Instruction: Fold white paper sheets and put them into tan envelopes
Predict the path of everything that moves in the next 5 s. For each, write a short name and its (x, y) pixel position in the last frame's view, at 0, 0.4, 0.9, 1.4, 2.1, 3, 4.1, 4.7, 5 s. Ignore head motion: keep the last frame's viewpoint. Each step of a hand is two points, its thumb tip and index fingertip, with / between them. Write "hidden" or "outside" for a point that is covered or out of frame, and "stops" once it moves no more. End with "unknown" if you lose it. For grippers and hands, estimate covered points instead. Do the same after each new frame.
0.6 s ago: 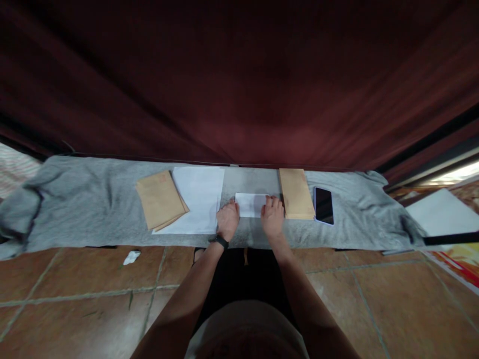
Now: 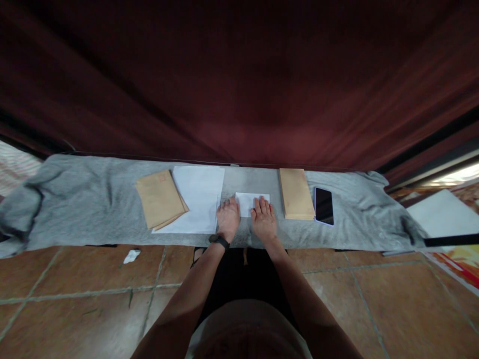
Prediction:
left hand: (237, 205)/(235, 203) (250, 209)/(250, 197) (250, 212)/(251, 199) (251, 212)/(251, 200) (249, 212)/(248, 198) (258, 212)/(258, 200) (243, 212)/(240, 198) (238, 219)/(247, 212) (238, 218)/(246, 211)
right hand: (253, 211)/(256, 200) (254, 211)/(256, 200) (255, 212)/(260, 200) (261, 211)/(265, 199) (254, 209)/(258, 197) (261, 211)/(265, 199) (265, 212)/(268, 200) (266, 213)/(269, 202) (261, 216)/(264, 205)

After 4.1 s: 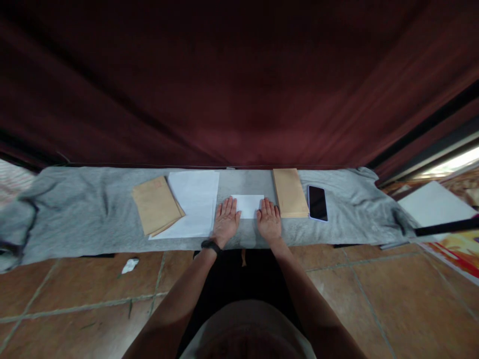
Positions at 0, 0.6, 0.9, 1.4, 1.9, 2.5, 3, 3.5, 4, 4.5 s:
folded white paper sheet: (248, 206) (247, 206) (247, 207) (251, 200) (251, 210) (249, 216) stops
left hand: (238, 213)/(235, 201) (234, 221)/(243, 213) (234, 220)/(241, 213) (231, 211)/(216, 198) (238, 218)/(231, 205) (232, 214)/(228, 197) (233, 213)/(231, 196) (234, 212)/(232, 196) (255, 241)/(250, 222) (254, 246)/(244, 225)
right hand: (260, 212)/(263, 201) (261, 214)/(263, 203) (257, 217)/(259, 205) (259, 213)/(254, 206) (258, 221)/(256, 218) (264, 221)/(265, 221) (268, 223)/(269, 217) (239, 227)/(237, 217) (249, 232)/(244, 218) (258, 232)/(258, 217)

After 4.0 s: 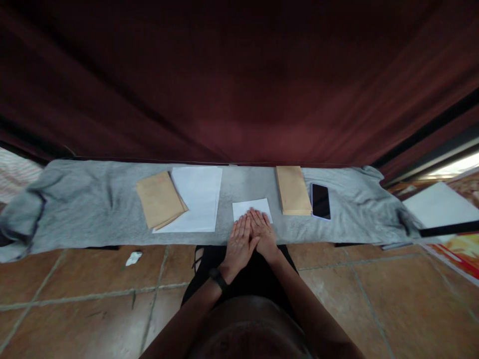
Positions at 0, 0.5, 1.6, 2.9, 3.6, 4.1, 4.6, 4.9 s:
left hand: (257, 237)/(252, 218) (256, 242)/(246, 221) (250, 222)/(250, 208) (251, 224)/(253, 208) (239, 221)/(237, 206) (250, 234)/(252, 217) (242, 235)/(241, 220) (236, 232)/(240, 221)
right hand: (251, 228)/(246, 214) (260, 228)/(261, 214) (253, 219)/(252, 207) (248, 219)/(248, 206) (259, 218)/(263, 204) (252, 231)/(252, 216) (262, 232)/(265, 216) (265, 231)/(268, 216)

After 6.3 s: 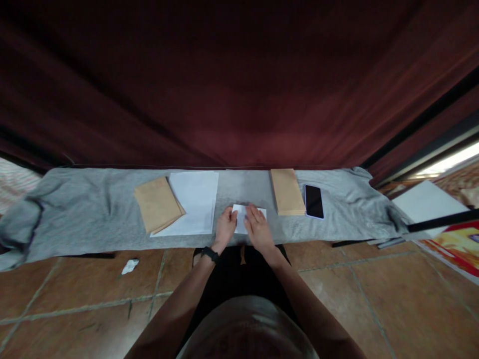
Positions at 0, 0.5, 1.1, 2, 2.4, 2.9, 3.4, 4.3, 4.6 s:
folded white paper sheet: (249, 219) (249, 221) (247, 218) (253, 220) (252, 216) (252, 203) (251, 216) stops
left hand: (236, 213)/(237, 216) (235, 214)/(235, 212) (233, 212)/(233, 213) (251, 224)/(243, 209) (236, 217)/(234, 206) (233, 210)/(235, 211) (234, 230)/(241, 226) (198, 224)/(199, 215) (169, 223)/(169, 213)
right hand: (247, 222)/(247, 208) (249, 225)/(253, 211) (266, 220)/(271, 208) (266, 220)/(265, 222) (268, 217)/(267, 220) (270, 210)/(268, 208) (275, 224)/(265, 219) (245, 232)/(244, 218) (247, 230)/(244, 218)

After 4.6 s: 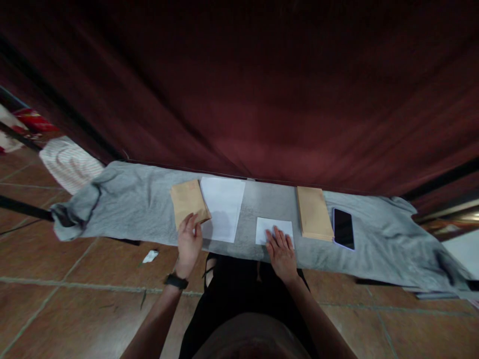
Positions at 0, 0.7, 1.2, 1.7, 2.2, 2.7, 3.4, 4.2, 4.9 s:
left hand: (199, 225)/(200, 215) (272, 238)/(268, 222) (270, 239)/(267, 221) (265, 238)/(267, 223) (268, 237)/(265, 222) (265, 236)/(262, 221) (282, 244)/(279, 228) (267, 246)/(265, 229) (268, 260)/(266, 241)
right hand: (269, 245)/(267, 232) (273, 243)/(270, 227) (283, 242)/(286, 228) (269, 234)/(268, 223) (271, 234)/(275, 222) (279, 238)/(286, 225) (285, 243)/(289, 229) (287, 247)/(291, 233) (288, 260)/(289, 243)

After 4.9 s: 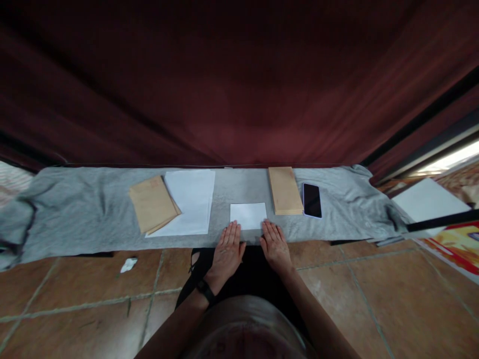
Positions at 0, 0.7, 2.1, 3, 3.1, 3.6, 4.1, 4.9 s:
left hand: (243, 244)/(240, 226) (249, 228)/(250, 214) (237, 224)/(235, 209) (234, 217)/(233, 210) (233, 217)/(231, 210) (232, 216)/(232, 207) (238, 224)/(245, 212) (231, 223)/(239, 212)
right hand: (262, 240)/(262, 224) (255, 235)/(255, 222) (256, 223)/(260, 209) (258, 225)/(262, 212) (258, 225)/(262, 212) (259, 228)/(256, 215) (255, 225)/(247, 212) (266, 229)/(262, 214)

